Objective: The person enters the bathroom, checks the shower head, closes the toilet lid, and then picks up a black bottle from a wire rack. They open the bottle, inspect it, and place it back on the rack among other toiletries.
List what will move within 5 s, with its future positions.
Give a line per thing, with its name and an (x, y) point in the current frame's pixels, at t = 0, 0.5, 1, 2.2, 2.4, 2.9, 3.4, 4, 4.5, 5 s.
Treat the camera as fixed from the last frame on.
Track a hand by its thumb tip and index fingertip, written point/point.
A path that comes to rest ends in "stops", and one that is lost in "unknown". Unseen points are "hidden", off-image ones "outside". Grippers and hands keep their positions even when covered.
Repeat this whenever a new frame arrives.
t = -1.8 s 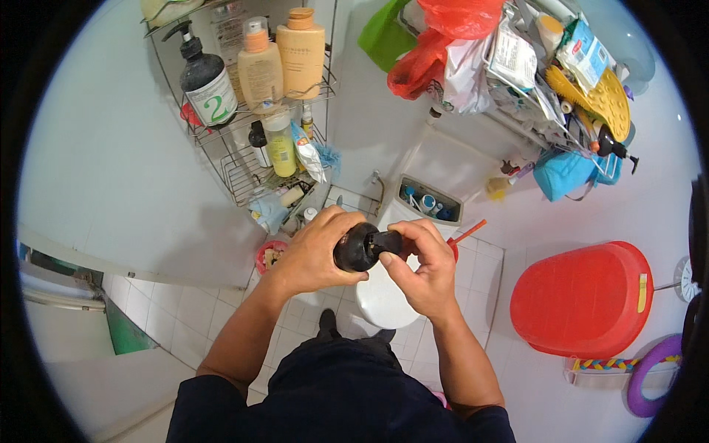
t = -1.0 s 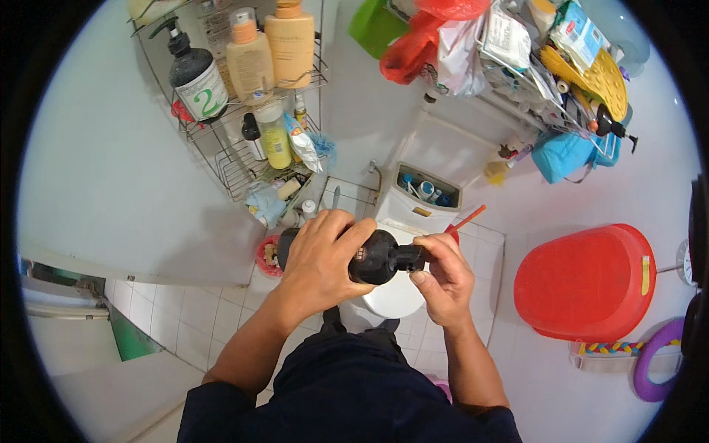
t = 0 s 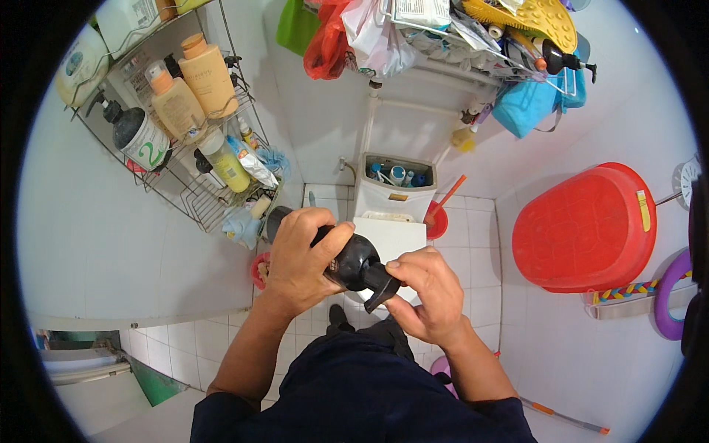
black pump bottle with gold stripe: (335, 251) (344, 254) (350, 251) (347, 260) (348, 258) (347, 255) (345, 251) (342, 237) (339, 231) (334, 230)
left hand: (349, 266)/(351, 227) (357, 275)/(354, 222) (365, 283)/(357, 224) (369, 284)/(362, 230) (374, 283)/(362, 230) (372, 279)/(355, 223) (371, 279)/(358, 216) (367, 264)/(342, 206) (361, 258)/(334, 202) (365, 263)/(339, 196)
right hand: (379, 297)/(390, 267) (385, 271)/(396, 236) (387, 242)/(392, 224) (378, 226)/(383, 217) (377, 228)/(381, 217) (373, 229)/(378, 216) (375, 229)/(378, 205) (383, 223)/(381, 195) (375, 221)/(374, 192) (359, 220)/(360, 183)

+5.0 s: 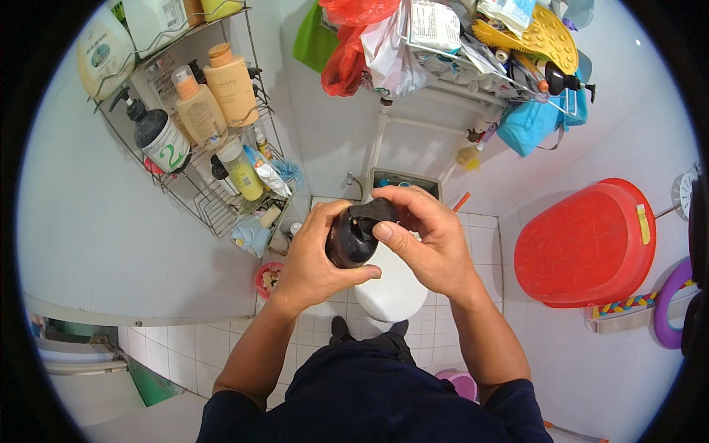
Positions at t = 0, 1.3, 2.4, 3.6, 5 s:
black pump bottle with gold stripe: (350, 239) (307, 228) (370, 244) (390, 268) (374, 276)
left hand: (376, 271)/(354, 208) (271, 230)/(310, 177) (281, 189)/(324, 149) (341, 183)/(339, 169) (324, 218)/(315, 192)
right hand: (376, 230)/(376, 197) (360, 282)/(366, 238) (389, 312)/(346, 263) (454, 295)/(361, 305) (425, 323)/(356, 296)

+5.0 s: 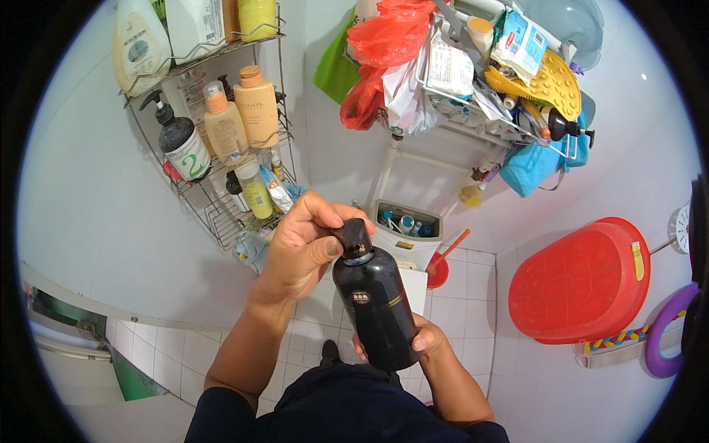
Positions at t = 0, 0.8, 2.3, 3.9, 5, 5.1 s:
black pump bottle with gold stripe: (376, 301) (372, 301) (325, 293) (309, 129) (374, 139) (372, 137)
left hand: (338, 246)/(331, 221) (324, 251)/(336, 219) (324, 297)/(314, 258) (142, 35)/(140, 23) unknown
right hand: (418, 348)/(356, 319) (409, 344)/(347, 321) (338, 339)/(333, 312) (281, 218)/(304, 170) (352, 217)/(362, 175) (351, 217)/(361, 175)

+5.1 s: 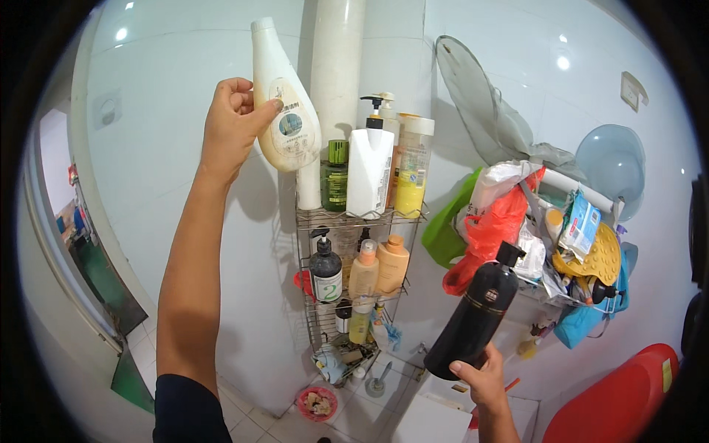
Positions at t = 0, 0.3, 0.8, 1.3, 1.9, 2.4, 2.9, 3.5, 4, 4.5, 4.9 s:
black pump bottle with gold stripe: (474, 316) (470, 313) (460, 305) (465, 217) (372, 39) (354, 19) (347, 36) (350, 70) (347, 86) stops
cream teardrop-shaped bottle: (285, 106) (300, 113) (327, 169) stops
left hand: (279, 100)/(259, 85) (293, 114)/(274, 97) (325, 175)/(308, 157) (295, 155)/(287, 139) (357, 33)/(339, 16) (342, 13)/(320, 7) (342, 34)/(319, 25) (349, 71)/(325, 57) (344, 90)/(328, 75) stops
right hand: (451, 365)/(461, 338) (446, 362)/(454, 337) (434, 351)/(446, 325) (430, 276)/(444, 242) (350, 79)/(363, 88) (341, 54)/(361, 64) (356, 50)/(362, 68) (359, 65)/(369, 80) (359, 73)/(365, 89) (365, 72)/(372, 87) (384, 65)/(385, 81)

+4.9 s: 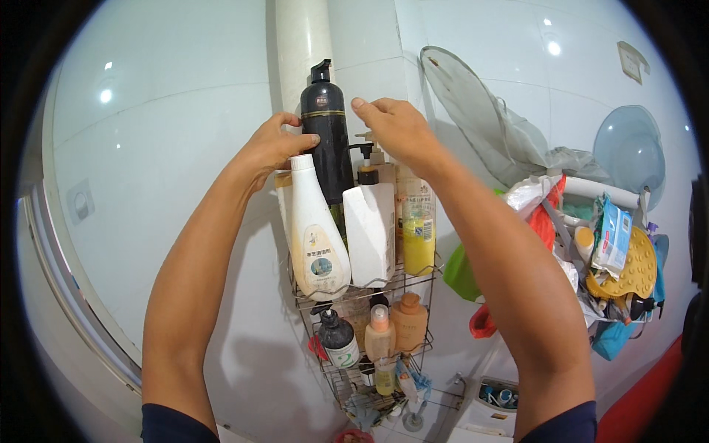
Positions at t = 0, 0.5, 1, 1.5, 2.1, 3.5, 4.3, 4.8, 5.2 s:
clear bottle of yellow liquid with white cap: (418, 221) (418, 221) (420, 215) (440, 187) (447, 186) (402, 255) stops
slim white bottle with gold cap: (285, 207) (285, 207) (285, 207) (285, 207) (285, 207) (285, 207) (285, 207) (300, 213) (305, 210)
left hand: (320, 138)/(301, 126) (321, 132)/(303, 124) (313, 129)/(295, 123) (292, 128)/(275, 119) (272, 148)/(265, 110) (272, 238)/(264, 192) (272, 233)/(259, 208) (304, 226)/(286, 204) (307, 223)/(292, 201)
right hand: (358, 102)/(367, 119) (405, 110)/(410, 124) (413, 182)/(434, 144) (442, 146)/(467, 119) (443, 143)/(469, 115) (357, 202)/(394, 137) (321, 202)/(357, 135) (304, 207)/(337, 152) (318, 199)/(345, 154)

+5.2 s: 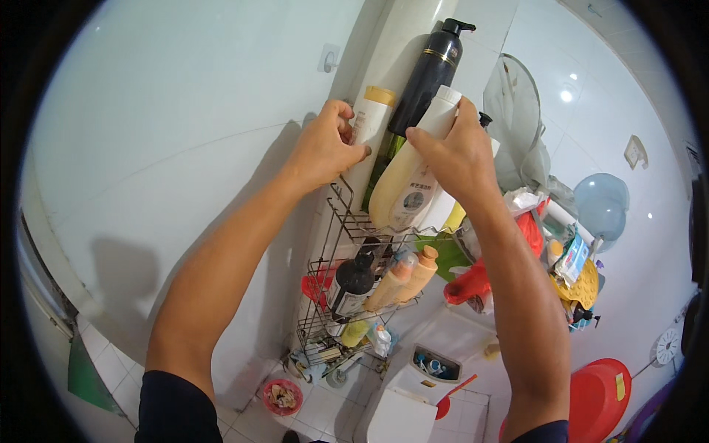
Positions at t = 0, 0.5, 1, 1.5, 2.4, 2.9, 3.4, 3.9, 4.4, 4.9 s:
slim white bottle with gold cap: (367, 135) (378, 131) (373, 136) (368, 136) (389, 125) (389, 125) (389, 125) (389, 125) (389, 125) hidden
left hand: (364, 149)/(350, 119) (373, 144)/(364, 113) (369, 149)/(363, 120) (365, 148)/(352, 114) (379, 183)/(387, 142) (341, 393)/(343, 369) (413, 438)/(414, 425) outside outside outside
right hand: (415, 133)/(449, 106) (416, 135)/(449, 113) (414, 138)/(449, 115) (422, 129)/(460, 109) (473, 225)/(484, 203) (427, 405)/(424, 401) outside outside outside outside

